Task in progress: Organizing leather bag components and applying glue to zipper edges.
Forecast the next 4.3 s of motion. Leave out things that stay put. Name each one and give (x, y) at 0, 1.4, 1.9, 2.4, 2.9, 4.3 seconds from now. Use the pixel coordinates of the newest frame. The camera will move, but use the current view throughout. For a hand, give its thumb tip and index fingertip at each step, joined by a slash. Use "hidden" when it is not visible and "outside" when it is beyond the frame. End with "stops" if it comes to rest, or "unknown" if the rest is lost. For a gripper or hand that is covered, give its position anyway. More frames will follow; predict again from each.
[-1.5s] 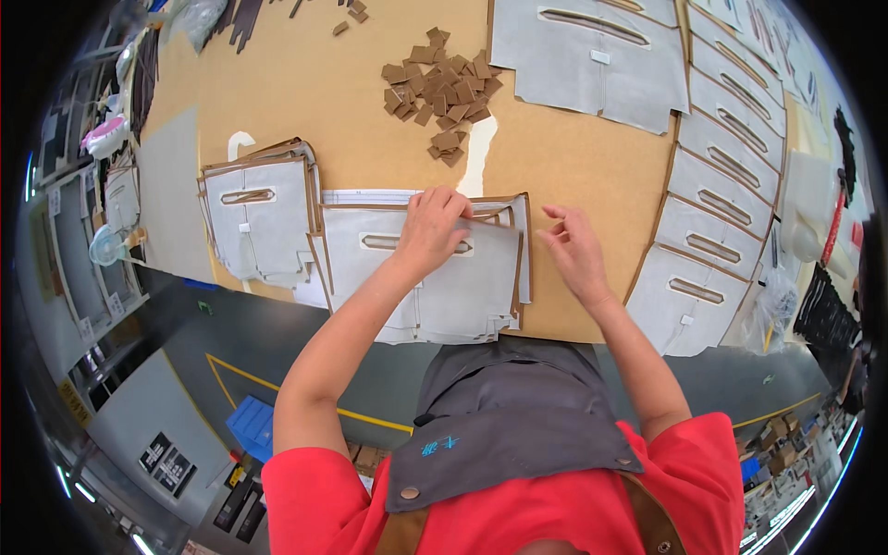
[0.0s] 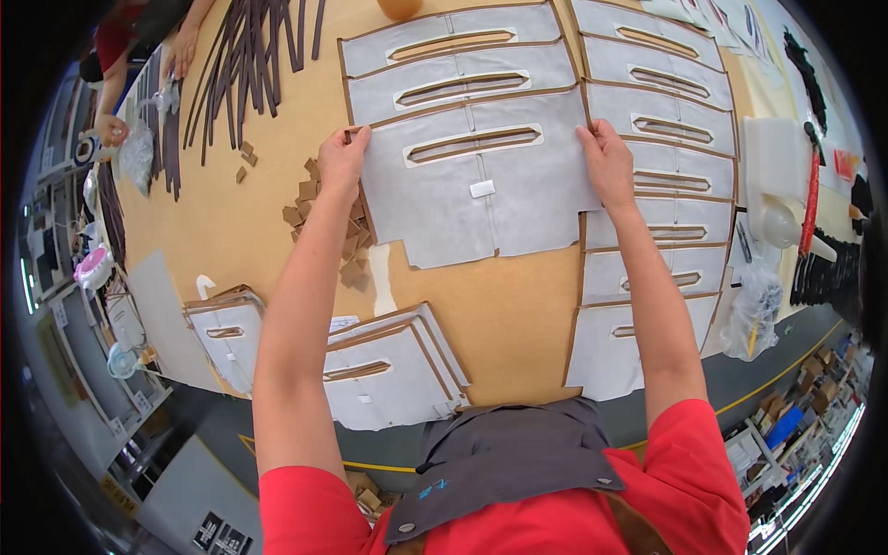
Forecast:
grey slotted bag panel: (375, 386) (375, 386) (375, 386) (366, 393) (366, 394) (488, 225)
left hand: (367, 128)/(366, 130) (425, 204)/(414, 175) (404, 243)/(395, 215) (395, 338)/(387, 323) (348, 368)/(342, 357) (359, 221)/(344, 214)
right hand: (580, 130)/(586, 135) (570, 123)/(585, 125) (583, 133)/(601, 118) (452, 330)/(453, 313) (422, 385)/(425, 377) (594, 184)/(602, 181)

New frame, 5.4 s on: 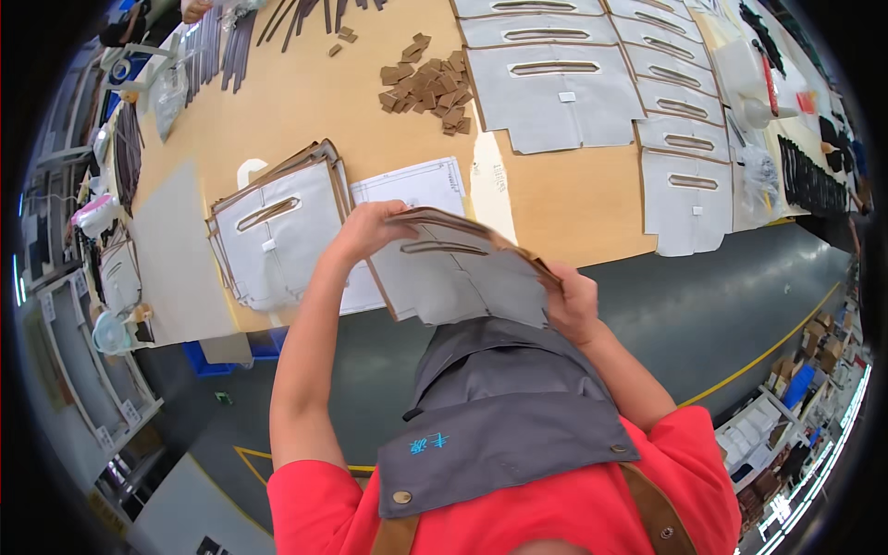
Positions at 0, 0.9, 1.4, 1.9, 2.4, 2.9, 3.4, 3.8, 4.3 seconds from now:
grey slotted bag panel: (458, 277) (407, 266) (412, 264) (550, 158) (563, 140) (559, 143) (565, 118) stops
grey slotted bag panel: hidden hidden hidden (412, 274) (412, 274) (412, 274) (409, 272) (416, 273) (486, 242)
left hand: (411, 234)/(408, 213) (400, 235)/(398, 206) (383, 233)/(380, 198) (447, 146)/(441, 147) (474, 105)/(468, 115) (471, 111)/(460, 118) (448, 217)/(440, 200) (437, 231)/(430, 224) (381, 238)/(374, 232)
right hand: (541, 275)/(544, 264) (474, 216)/(484, 203) (474, 240)/(479, 237) (625, 131)/(622, 131) (631, 112)/(632, 117) (626, 110)/(628, 117) (633, 120)/(640, 110) (495, 244)/(499, 223) (588, 198)/(584, 197)

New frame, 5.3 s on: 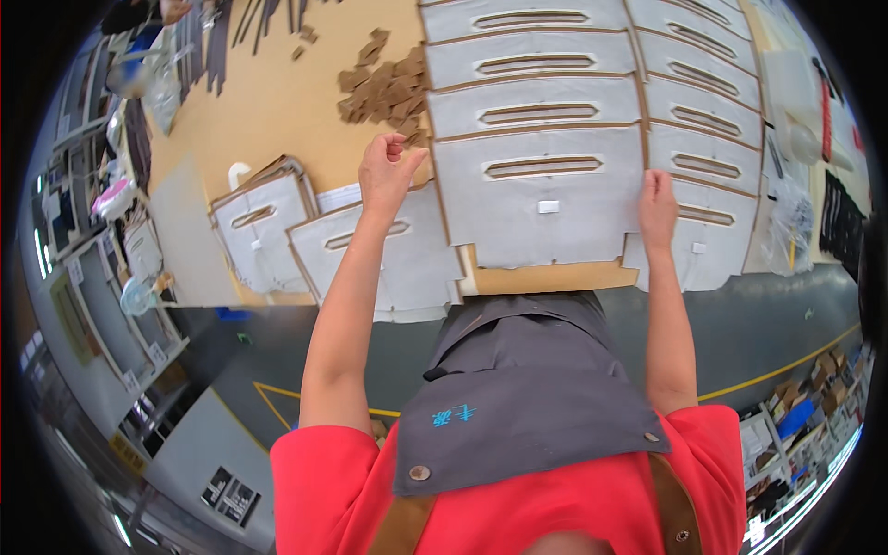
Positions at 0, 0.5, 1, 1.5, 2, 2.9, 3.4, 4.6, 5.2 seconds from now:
grey slotted bag panel: (545, 197) (539, 173) stops
grey slotted bag panel: (386, 261) (371, 263) (374, 305) (546, 251) (552, 244) stops
grey slotted bag panel: hidden hidden (366, 290) (366, 290) (366, 290) (307, 320) (212, 322) (195, 282) (157, 299)
stack of grey bag panels: (264, 239) (264, 239) (264, 239) (264, 239) (264, 239) (264, 239) (264, 239) (226, 262) (203, 275)
left hand: (423, 156)/(404, 147) (379, 210)/(370, 199) (336, 275)/(331, 266) (447, 211)/(445, 214) (407, 223)/(394, 212) (336, 256)/(291, 246) (242, 265)/(241, 255) (196, 268)/(194, 268) (183, 272)/(175, 266)
right hand: (649, 174)/(650, 173) (568, 204)/(572, 189) (431, 284)/(422, 273) (637, 221)/(638, 223) (649, 214)/(663, 207) (400, 228)/(398, 221) (277, 221)/(267, 206) (240, 255)/(248, 242) (212, 253)/(212, 246)

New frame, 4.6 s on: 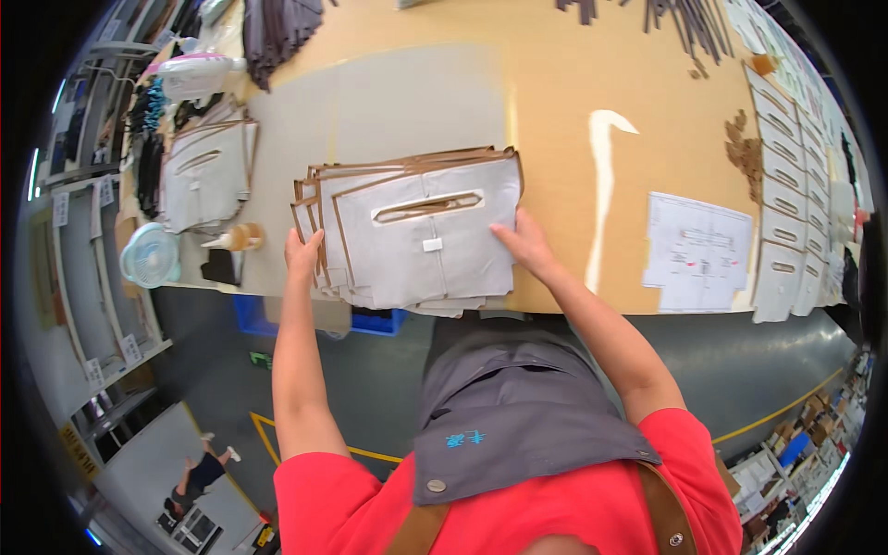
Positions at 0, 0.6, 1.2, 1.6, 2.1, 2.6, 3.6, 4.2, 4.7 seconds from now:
grey slotted bag panel: (430, 237) (322, 243) (356, 231) (488, 146) (519, 67) (509, 50) (511, 35) (512, 40) (518, 45)
stack of grey bag panels: (409, 233) (342, 241) stops
left hand: (323, 229)/(313, 229) (310, 224)/(296, 208) (354, 215)/(348, 194) (383, 152)/(386, 152) (423, 50)/(421, 54) (418, 43)/(415, 45) (423, 22)/(420, 23) (421, 14)/(412, 14) (431, 22)/(424, 25)
right hand: (497, 227)/(507, 214) (440, 204)/(446, 193) (480, 188)/(477, 180) (590, 129)/(591, 129) (597, 59)/(601, 64) (581, 46)/(582, 38) (585, 26)/(588, 18) (590, 20)/(597, 11) (592, 32)/(601, 20)

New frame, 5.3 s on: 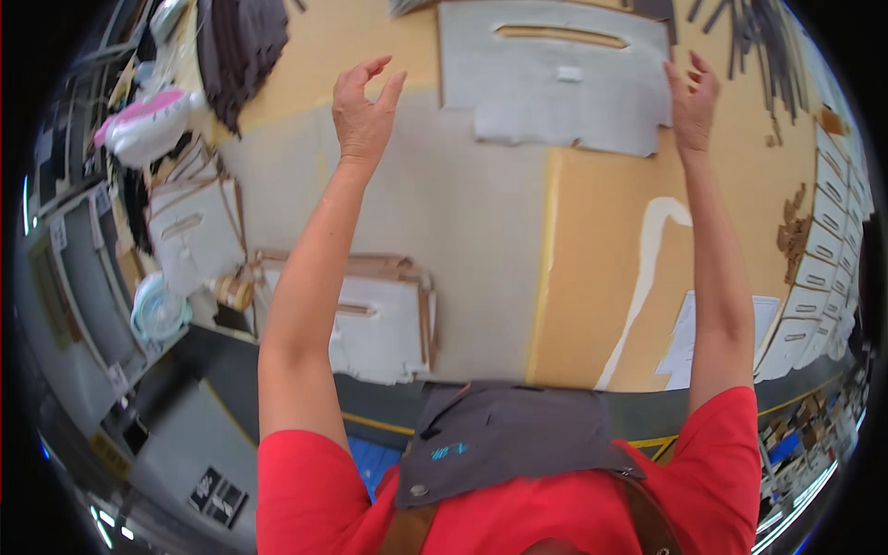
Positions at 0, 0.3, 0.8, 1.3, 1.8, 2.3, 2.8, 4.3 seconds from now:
grey slotted bag panel: (358, 330) (358, 330) (343, 326) (344, 328) (383, 346) (558, 128) (562, 125) (565, 97)
left hand: (394, 75)/(378, 64) (389, 284)/(386, 267) (398, 289)/(398, 268) (391, 281)/(385, 269) (354, 311)/(349, 302) (433, 64)/(432, 77) (443, 63)/(433, 74) (318, 312)/(312, 298)
right hand: (665, 65)/(687, 57) (561, 219)/(569, 194) (491, 299)/(497, 279) (454, 323)/(460, 304) (456, 316)/(456, 300) (667, 100)/(665, 111) (659, 93)/(662, 107) (445, 320)/(440, 308)

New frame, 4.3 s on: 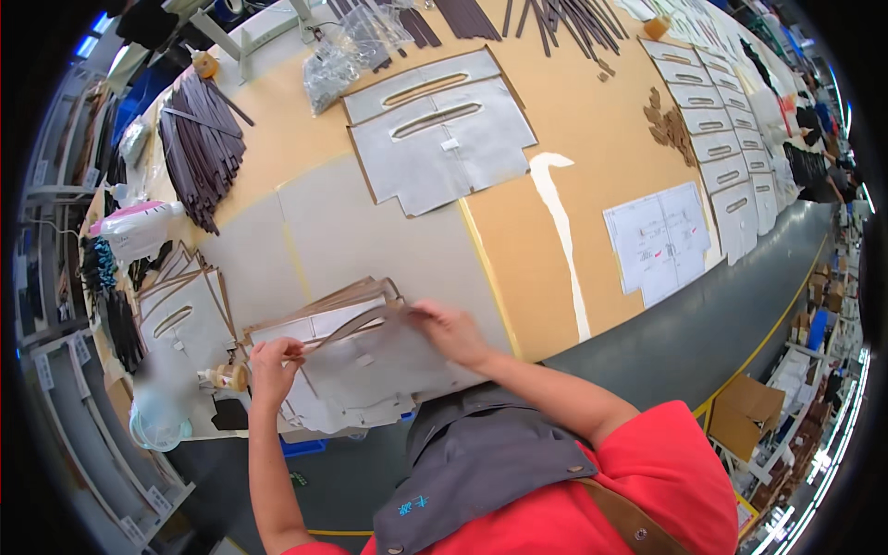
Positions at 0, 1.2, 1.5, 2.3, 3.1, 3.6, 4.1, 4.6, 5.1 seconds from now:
grey slotted bag panel: (361, 358) (464, 182) (457, 159) stops
grey slotted bag panel: hidden (342, 371) (342, 371) (336, 381) (485, 225) (485, 222) (479, 205) stops
grey slotted bag panel: hidden hidden hidden hidden (344, 354) (344, 354) (337, 374) (350, 384) (504, 269)
left hand: (308, 357)/(301, 343) (368, 171)/(349, 174) (351, 265)/(341, 257) (354, 338)/(344, 331) (391, 210)/(388, 223) (385, 214)/(369, 225) (366, 327)/(359, 314) (336, 359)/(331, 344) (396, 264)/(393, 274)
right hand: (417, 319)/(410, 310) (526, 144)/(535, 148) (551, 137)/(557, 130) (397, 350)/(394, 335) (551, 172)/(553, 179) (549, 171)/(555, 174) (530, 229)/(532, 218) (391, 362)/(389, 350) (572, 210)/(574, 215)

